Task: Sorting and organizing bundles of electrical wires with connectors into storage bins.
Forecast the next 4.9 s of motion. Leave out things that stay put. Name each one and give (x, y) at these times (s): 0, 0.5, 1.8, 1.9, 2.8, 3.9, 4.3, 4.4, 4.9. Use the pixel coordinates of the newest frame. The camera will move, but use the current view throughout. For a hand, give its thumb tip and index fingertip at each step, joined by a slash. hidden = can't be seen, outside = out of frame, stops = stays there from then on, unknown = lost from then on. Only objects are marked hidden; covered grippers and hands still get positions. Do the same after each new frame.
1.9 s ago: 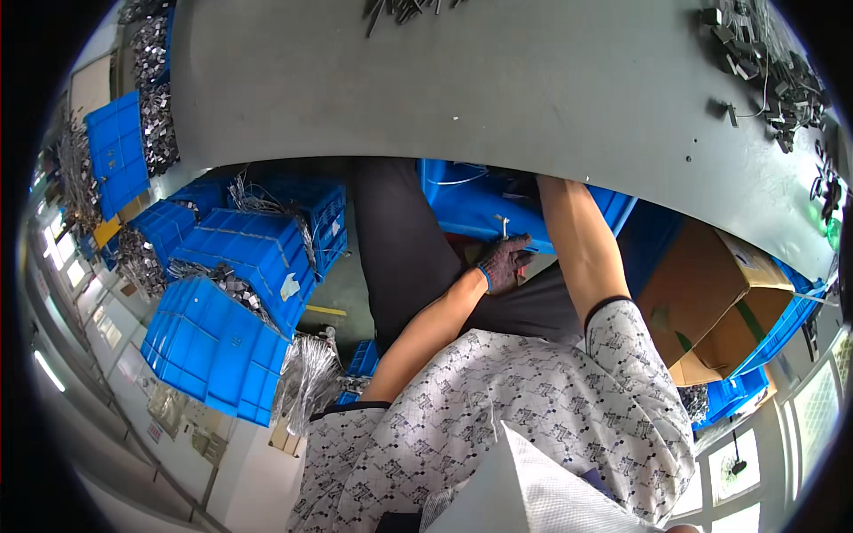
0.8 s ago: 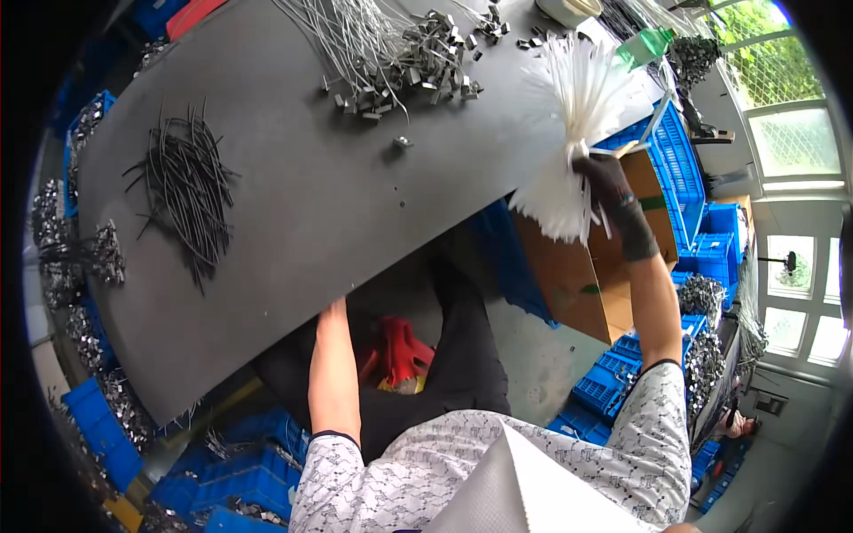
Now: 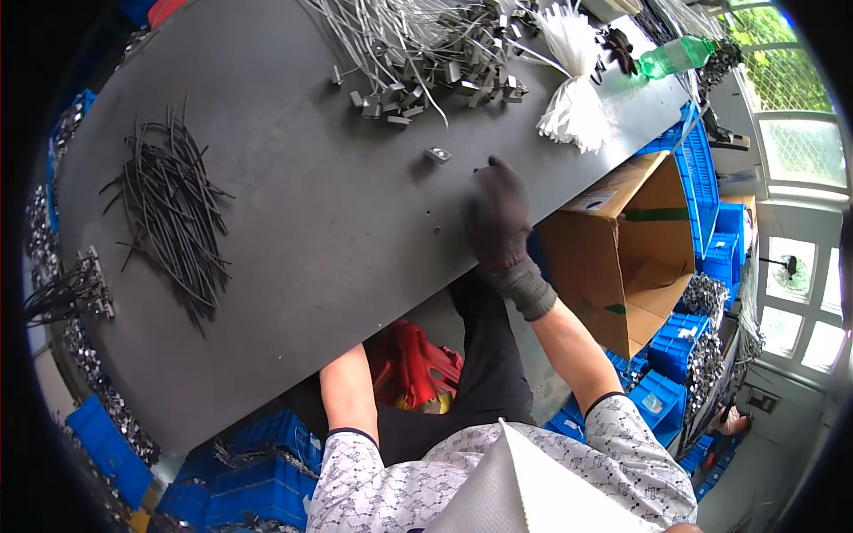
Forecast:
blue plastic crate: hidden hidden hidden hidden (390, 329) (387, 330) (376, 324) (368, 332) (351, 346)
left hand: (341, 206)/(351, 196) (311, 203)/(324, 190) (372, 252)/(389, 241) (375, 257)/(392, 245) (412, 371)/(411, 367) (381, 366)/(389, 352) (339, 371)/(337, 366) (335, 376)/(332, 371) (323, 387)/(324, 382)
right hand: (481, 197)/(485, 172) (455, 185)/(459, 172) (456, 186)/(459, 171) (456, 190)/(458, 174) (454, 187)/(457, 185) (479, 225)/(483, 206) (435, 351)/(439, 331) (427, 357)/(432, 336) (414, 362)/(417, 338)

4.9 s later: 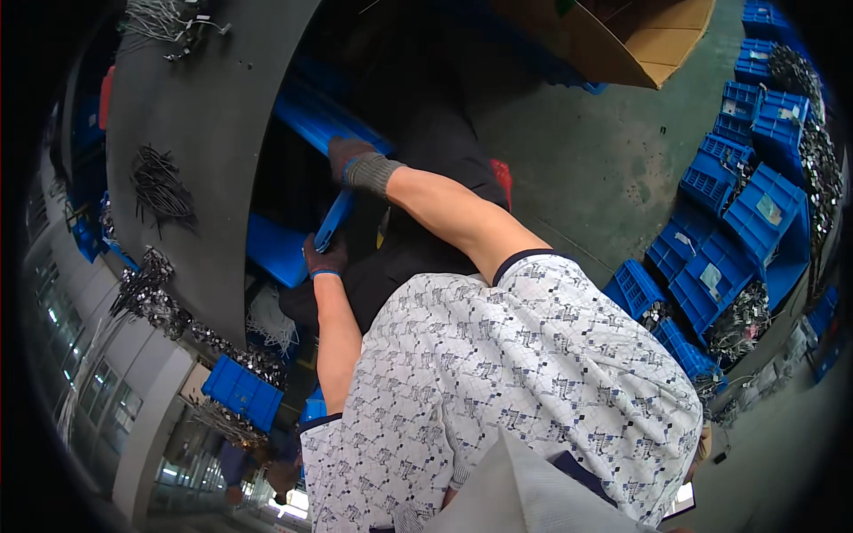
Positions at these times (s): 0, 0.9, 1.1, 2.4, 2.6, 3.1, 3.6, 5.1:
blue plastic crate: (301, 184) (287, 179) (308, 153) hidden hidden hidden hidden hidden
white wire with metal connector: hidden hidden hidden (115, 72) (115, 72) (141, 55) (195, 4) (281, 17)
black sleeve tube: hidden hidden hidden hidden hidden hidden (202, 197) (211, 126)
left hand: (311, 232)/(320, 229) (287, 216)/(303, 208) (289, 189)/(285, 186) (312, 144)/(315, 142) (259, 197)/(268, 198) (196, 214)/(199, 222) (212, 206)/(214, 211) (264, 112)/(270, 112)
right hand: (344, 170)/(344, 147) (311, 143)/(317, 136) (290, 134)/(298, 127) (387, 66)/(391, 57) (422, 46)/(424, 38) (216, 35)/(225, 7) (340, 28)/(341, 10) (464, 76)/(474, 73)

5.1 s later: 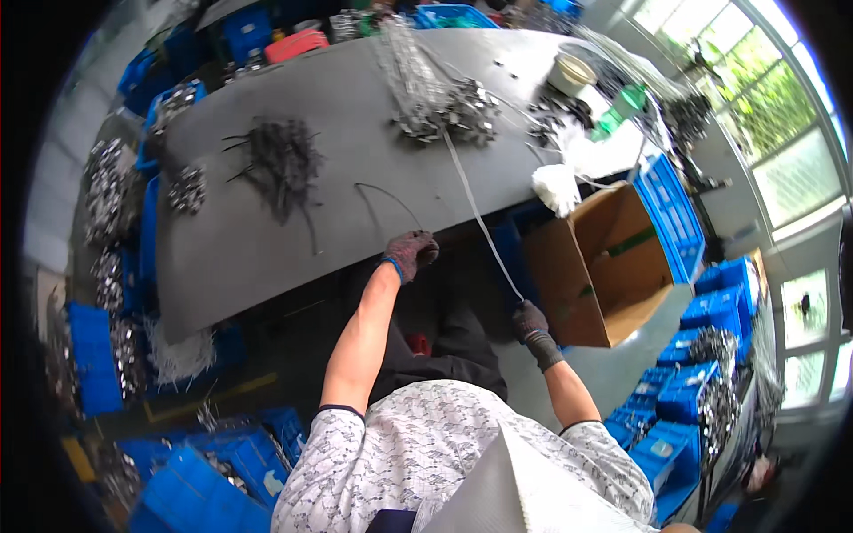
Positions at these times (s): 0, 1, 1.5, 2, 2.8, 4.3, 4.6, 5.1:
white wire with metal connector: (469, 193) (465, 273) (430, 241) (417, 259) (383, 314) (358, 157) (400, 204) (413, 131)
black sleeve tube: (392, 197) (376, 120) (356, 89) (334, 112) (332, 158) (411, 198) (326, 132) (431, 175)
left hand: (430, 233)/(429, 236) (404, 142)/(404, 147) (442, 244)/(438, 246) (340, 157)/(353, 155) (337, 195)/(341, 198) (463, 242)/(466, 238) (362, 149)/(367, 156) (449, 239)/(451, 238)
right hand: (518, 306)/(522, 308) (540, 409)/(536, 404) (507, 349)/(505, 345) (520, 375)/(520, 371) (515, 371)/(513, 369) (481, 291)/(482, 283) (491, 334)/(492, 326) (467, 219)/(466, 210)

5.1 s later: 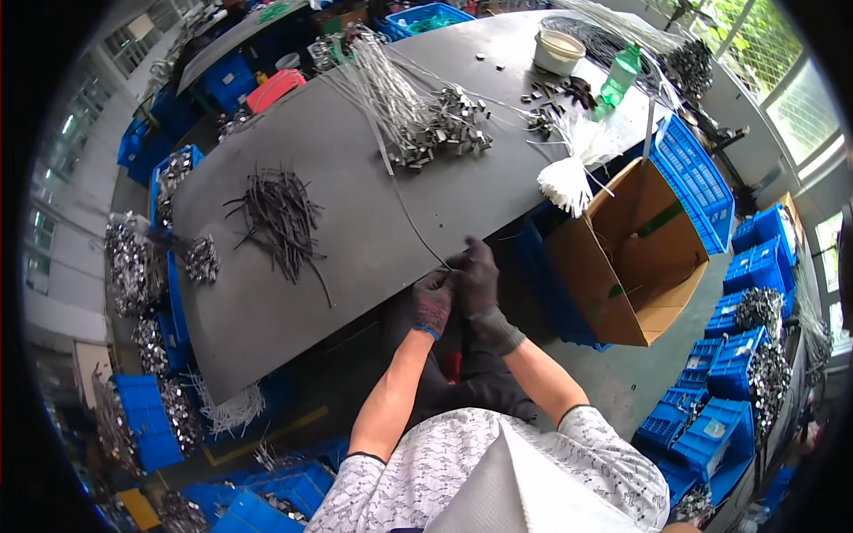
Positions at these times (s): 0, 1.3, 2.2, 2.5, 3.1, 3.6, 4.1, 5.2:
bundle of white tubes: (577, 163) (480, 101) (531, 113) stops
white wire with metal connector: (391, 173) (359, 143) (328, 153) (328, 168) stops
black sleeve tube: (412, 227) (364, 168) (337, 173) (349, 208) stops
white wire with metal connector: hidden hidden (466, 111) (460, 116) (490, 176) (528, 214) (535, 260) (466, 300)
black sleeve tube: (321, 281) (321, 281) (321, 281) (320, 278) (317, 272) (309, 293) hidden (327, 170)
left hand: (455, 274)/(458, 272) (368, 264)/(368, 269) (361, 250)/(365, 255) (343, 261)/(332, 262) (330, 285)/(324, 294) (317, 300)/(318, 309) (353, 272)/(355, 274) (399, 220)/(400, 224)
right hand: (468, 253)/(466, 241) (476, 109)/(485, 112) (510, 149)/(505, 134) (510, 165)/(510, 160) (512, 273)/(503, 280) (543, 333)/(540, 324) (573, 399)/(570, 396) (574, 427)/(568, 422)

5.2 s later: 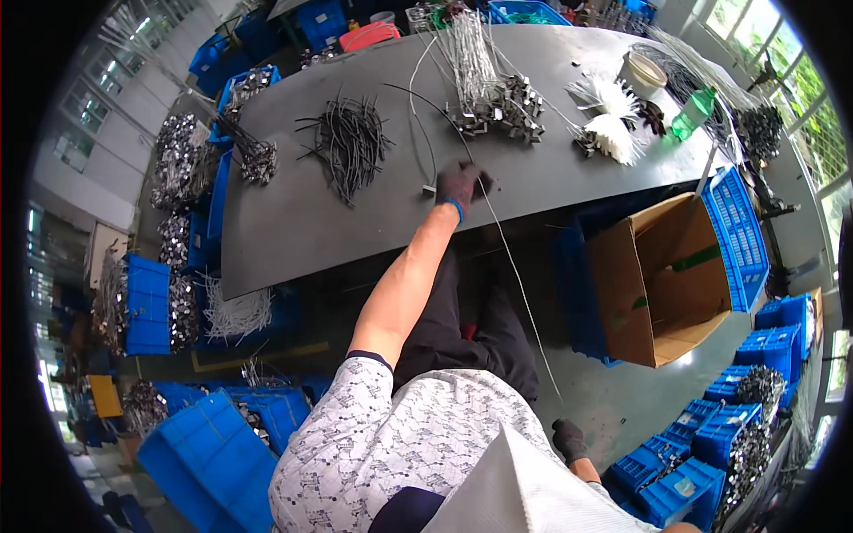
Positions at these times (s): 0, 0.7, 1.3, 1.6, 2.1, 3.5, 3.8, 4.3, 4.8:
white wire with metal connector: (512, 260) (557, 255) (500, 204) (463, 109) (459, 98) (426, 99) stops
black sleeve tube: (429, 104) (481, 169) (459, 99) (497, 157) (461, 144) (427, 152) stops
white wire with metal connector: hidden hidden hidden hidden hidden (581, 286) (545, 259) (518, 248) (554, 245)
black sleeve tube: hidden hidden hidden hidden hidden hidden (511, 199) (407, 87) (476, 157)
left hand: (478, 168)/(477, 172) (505, 200)/(511, 203) (472, 135)/(478, 141) (521, 216)/(521, 215) (466, 188)/(463, 194) (479, 220)/(481, 218) (549, 238)/(549, 240) (477, 130)/(480, 137) (499, 177)/(501, 181)
right hand: (559, 434)/(555, 427) (523, 269)/(526, 258) (536, 346)/(534, 363) (530, 242)/(516, 240) (516, 192)/(511, 193) (552, 454)/(551, 452) (538, 438)/(539, 436) (555, 424)/(554, 424) (544, 361)/(545, 358)

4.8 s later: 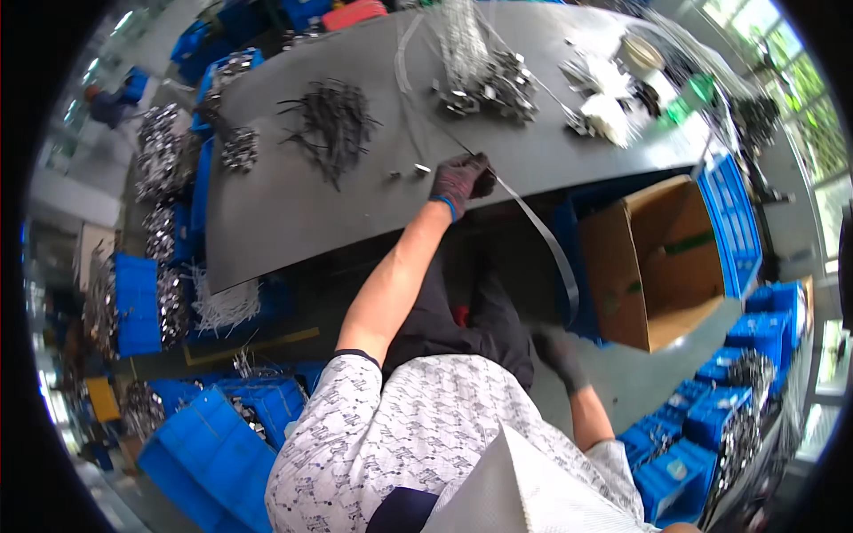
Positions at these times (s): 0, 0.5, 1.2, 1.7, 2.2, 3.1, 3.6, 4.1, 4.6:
white wire with metal connector: (544, 233) (556, 200) (489, 228) (458, 96) (396, 71) (381, 76) stops
black sleeve tube: (456, 140) (411, 165) (425, 98) (489, 159) (414, 120) (403, 133) stops
white wire with metal connector: hidden hidden hidden hidden hidden (567, 149) (548, 246) (523, 243) (508, 266)
black sleeve tube: hidden hidden hidden hidden hidden (331, 178) (485, 170) (408, 55) (455, 128)
left hand: (482, 160)/(485, 164) (451, 155)/(456, 177) (446, 130)/(449, 133) (511, 221)/(511, 218) (420, 161)/(421, 166) (350, 197)/(351, 200) (520, 216)/(521, 214) (483, 106)/(487, 116) (478, 167)/(478, 171)
right hand: (537, 345)/(538, 342) (526, 325)/(525, 316) (556, 374)/(555, 370) (532, 239)/(513, 239) (549, 154)/(554, 144) (547, 247)/(544, 239) (547, 423)/(545, 416) (555, 411)/(553, 408) (559, 402)/(557, 402)

